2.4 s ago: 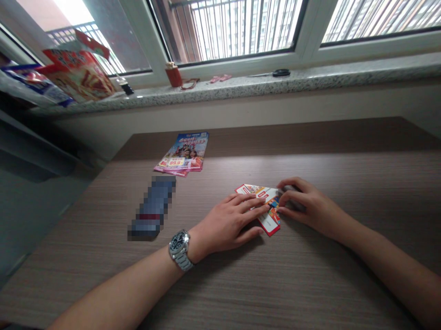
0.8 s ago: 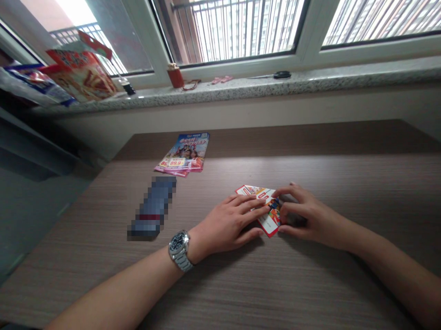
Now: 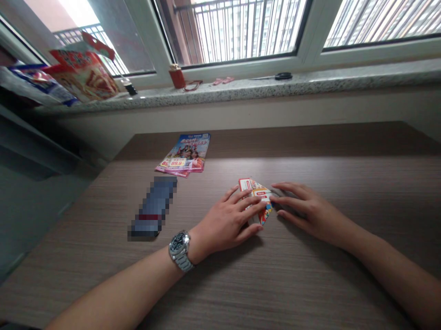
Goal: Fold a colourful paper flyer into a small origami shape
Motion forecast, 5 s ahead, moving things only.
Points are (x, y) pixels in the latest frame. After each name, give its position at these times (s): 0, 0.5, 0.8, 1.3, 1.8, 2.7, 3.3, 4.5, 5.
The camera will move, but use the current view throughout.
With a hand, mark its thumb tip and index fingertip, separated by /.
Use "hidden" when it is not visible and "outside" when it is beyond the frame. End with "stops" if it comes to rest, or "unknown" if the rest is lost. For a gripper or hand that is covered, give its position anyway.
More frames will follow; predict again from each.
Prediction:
colourful folded paper flyer: (259, 199) (257, 191) (257, 190) (258, 193) (265, 201) (263, 206) stops
left hand: (263, 229)/(270, 205) (262, 225)/(267, 202) (262, 225)/(265, 201) (262, 226)/(267, 204) (267, 239)/(272, 217) (252, 208)/(252, 189) (252, 210)/(252, 193) (252, 212)/(252, 202) (257, 216)/(261, 206)
right hand: (282, 211)/(270, 202) (279, 219)/(264, 206) (278, 218)/(263, 207) (279, 215)/(265, 207) (281, 202)/(272, 195) (275, 206)/(269, 197) (276, 206)/(269, 190) (274, 211)/(265, 197) (275, 215)/(264, 206)

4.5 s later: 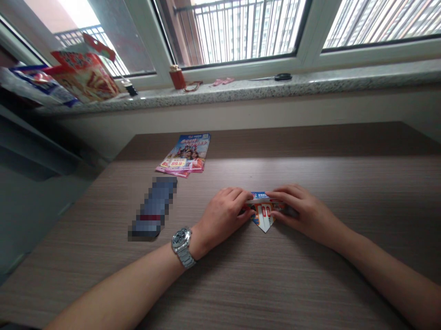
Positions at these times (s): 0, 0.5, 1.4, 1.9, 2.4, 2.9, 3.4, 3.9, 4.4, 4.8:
left hand: (252, 212)/(252, 202) (257, 216)/(261, 206) (257, 219)/(263, 212) (259, 226)/(266, 213) (259, 227)/(267, 214) (260, 229)/(268, 213) (262, 225)/(261, 206) stops
right hand: (274, 211)/(265, 197) (275, 215)/(264, 206) (279, 219)/(264, 212) (280, 221)/(265, 212) (280, 224)/(263, 213) (280, 222)/(264, 211) (277, 222)/(263, 211) (278, 220)/(262, 207) (278, 221)/(262, 206) (277, 215)/(264, 205)

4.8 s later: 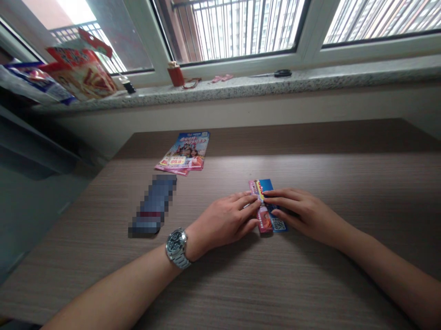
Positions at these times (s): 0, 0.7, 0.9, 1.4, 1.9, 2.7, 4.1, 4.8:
right hand: (276, 212)/(263, 203) (268, 201)/(268, 203) (265, 200)/(267, 201) (267, 214)/(273, 216) (272, 228)/(274, 229) (262, 183)/(264, 185) (275, 234)/(276, 234) (277, 207)/(266, 198)

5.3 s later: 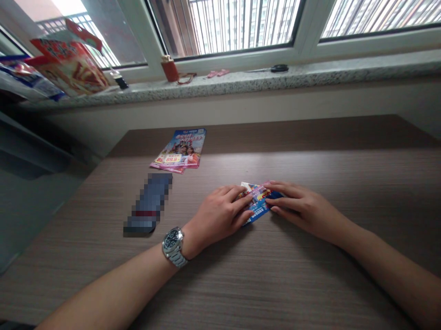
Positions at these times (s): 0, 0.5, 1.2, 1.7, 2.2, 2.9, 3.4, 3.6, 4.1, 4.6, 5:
left hand: (253, 212)/(256, 197) (254, 221)/(259, 199) (253, 220)/(260, 199) (252, 220)/(258, 201) (251, 213)/(256, 204) (251, 216)/(256, 204) (254, 223)/(261, 201) (254, 223)/(261, 202) (251, 213)/(260, 202) (248, 211)/(252, 202) (244, 206)/(251, 200)
right hand: (277, 208)/(265, 205) (276, 211)/(263, 203) (276, 215)/(262, 205) (277, 217)/(263, 205) (276, 216)/(262, 204) (277, 212)/(262, 204) (277, 213)/(263, 206) (276, 214)/(262, 205) (277, 218)/(262, 208) (284, 205)/(270, 205) (286, 204)/(273, 203)

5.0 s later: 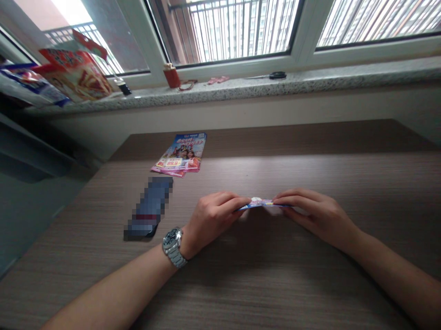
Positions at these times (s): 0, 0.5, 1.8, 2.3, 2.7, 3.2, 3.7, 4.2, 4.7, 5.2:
colourful folded paper flyer: (262, 204) (263, 200) (258, 202) stops
left hand: (244, 210)/(251, 205) (243, 204)/(250, 187) (257, 232)/(266, 217) (251, 216)/(255, 201) (251, 215)/(253, 201) (253, 224)/(254, 210) (250, 218)/(254, 205) (250, 218)/(254, 206) (251, 222)/(256, 206) (251, 217)/(256, 207)
right hand: (286, 208)/(273, 207) (283, 202)/(278, 198) (276, 211)/(262, 205) (275, 212)/(262, 206) (275, 219)/(258, 211) (276, 213)/(260, 204) (274, 215)/(261, 209) stops

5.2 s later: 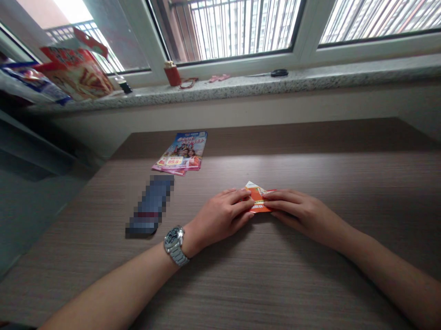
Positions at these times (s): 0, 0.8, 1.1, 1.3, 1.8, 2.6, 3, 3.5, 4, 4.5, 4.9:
right hand: (276, 213)/(263, 209) (278, 211)/(266, 209) (276, 208)/(267, 208) (275, 206)/(267, 206) (272, 205)/(264, 200) (272, 211)/(258, 204) (273, 211)/(256, 201) (272, 212)/(255, 202) (274, 213)/(258, 203) stops

